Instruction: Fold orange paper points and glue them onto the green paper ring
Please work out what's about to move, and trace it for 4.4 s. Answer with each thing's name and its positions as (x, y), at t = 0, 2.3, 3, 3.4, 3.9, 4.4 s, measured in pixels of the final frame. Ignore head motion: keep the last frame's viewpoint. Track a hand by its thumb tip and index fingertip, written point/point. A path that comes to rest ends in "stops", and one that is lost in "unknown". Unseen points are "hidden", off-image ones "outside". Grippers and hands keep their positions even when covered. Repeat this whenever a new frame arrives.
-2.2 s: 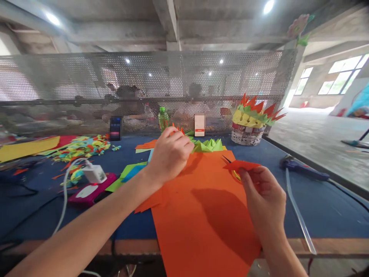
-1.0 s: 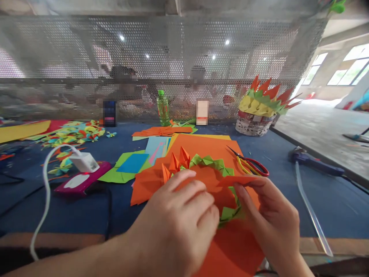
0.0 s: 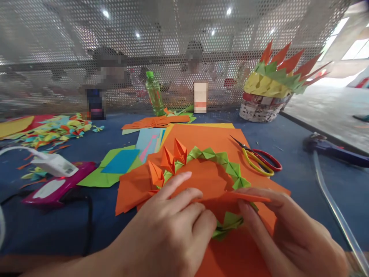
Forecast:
small orange paper piece: (231, 201) (213, 214) (211, 215) (208, 221) (209, 219) (206, 214)
left hand: (197, 221)/(210, 228) (191, 203)/(202, 209) (198, 211)/(206, 217) (197, 212)/(199, 223) (200, 211)/(196, 222) (194, 217)/(194, 228)
right hand: (244, 208)/(239, 199) (229, 221)/(220, 216) (226, 220)/(218, 217) (219, 223)/(215, 214) (209, 223)/(207, 220) (206, 225)/(207, 223)

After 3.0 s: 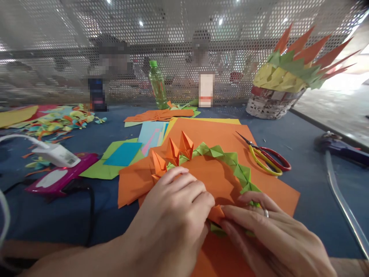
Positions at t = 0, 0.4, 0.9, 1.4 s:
small orange paper piece: (216, 214) (213, 221) (213, 218) (210, 213)
left hand: (202, 210)/(211, 216) (201, 210)/(203, 221) (203, 209)/(199, 220) (197, 215)/(197, 226)
right hand: (233, 221)/(224, 217) (225, 223)/(221, 215) (213, 222)/(211, 219) (210, 223)/(211, 221)

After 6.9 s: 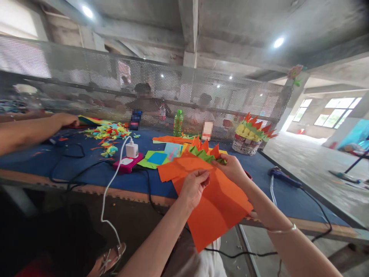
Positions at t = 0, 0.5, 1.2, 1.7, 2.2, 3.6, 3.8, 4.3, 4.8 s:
small orange paper piece: hidden hidden (214, 184) (217, 184) (215, 192) (220, 191) (216, 191) (213, 194) (212, 189)

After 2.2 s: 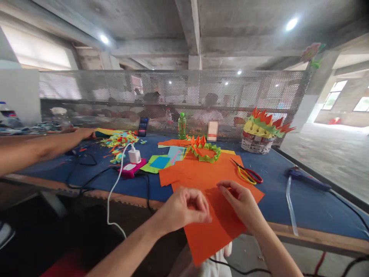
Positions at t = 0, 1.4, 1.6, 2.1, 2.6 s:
left hand: (209, 218)/(202, 219) (229, 210)/(225, 191) (212, 210)/(214, 183) (206, 211)/(208, 196) (204, 189)/(209, 194)
right hand: (221, 186)/(217, 187) (228, 185)/(224, 185) (228, 185)/(224, 186) (224, 189)/(222, 191) (216, 204)/(215, 191)

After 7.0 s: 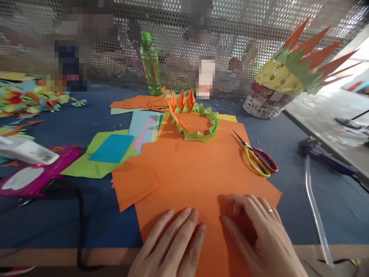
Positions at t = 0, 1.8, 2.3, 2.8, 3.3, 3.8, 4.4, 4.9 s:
small orange paper piece: (209, 219) (200, 219) (202, 219) (210, 217) (209, 217) (207, 210) (207, 209) (208, 207)
right hand: (229, 218)/(228, 205) (222, 220)/(226, 212) (231, 224)/(225, 222) (234, 225)/(226, 225) (232, 225)/(226, 223) (232, 215)/(224, 207) (225, 220)/(217, 217) (226, 227)/(215, 228)

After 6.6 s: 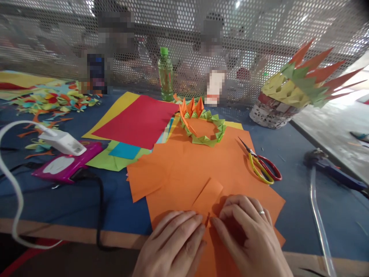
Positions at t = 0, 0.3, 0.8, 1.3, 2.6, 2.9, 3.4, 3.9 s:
left hand: (195, 242)/(208, 229) (196, 238)/(206, 228) (195, 236)/(208, 224) (203, 236)/(209, 222) (201, 238)/(210, 226) (201, 237)/(212, 226) (198, 250)/(214, 238) (198, 216)/(203, 220)
right hand: (217, 218)/(223, 222) (217, 218)/(224, 221) (217, 216)/(225, 221) (219, 213)/(224, 222) (222, 215)/(223, 206) (239, 221)/(225, 215) (237, 246)/(217, 225) (241, 248)/(220, 228)

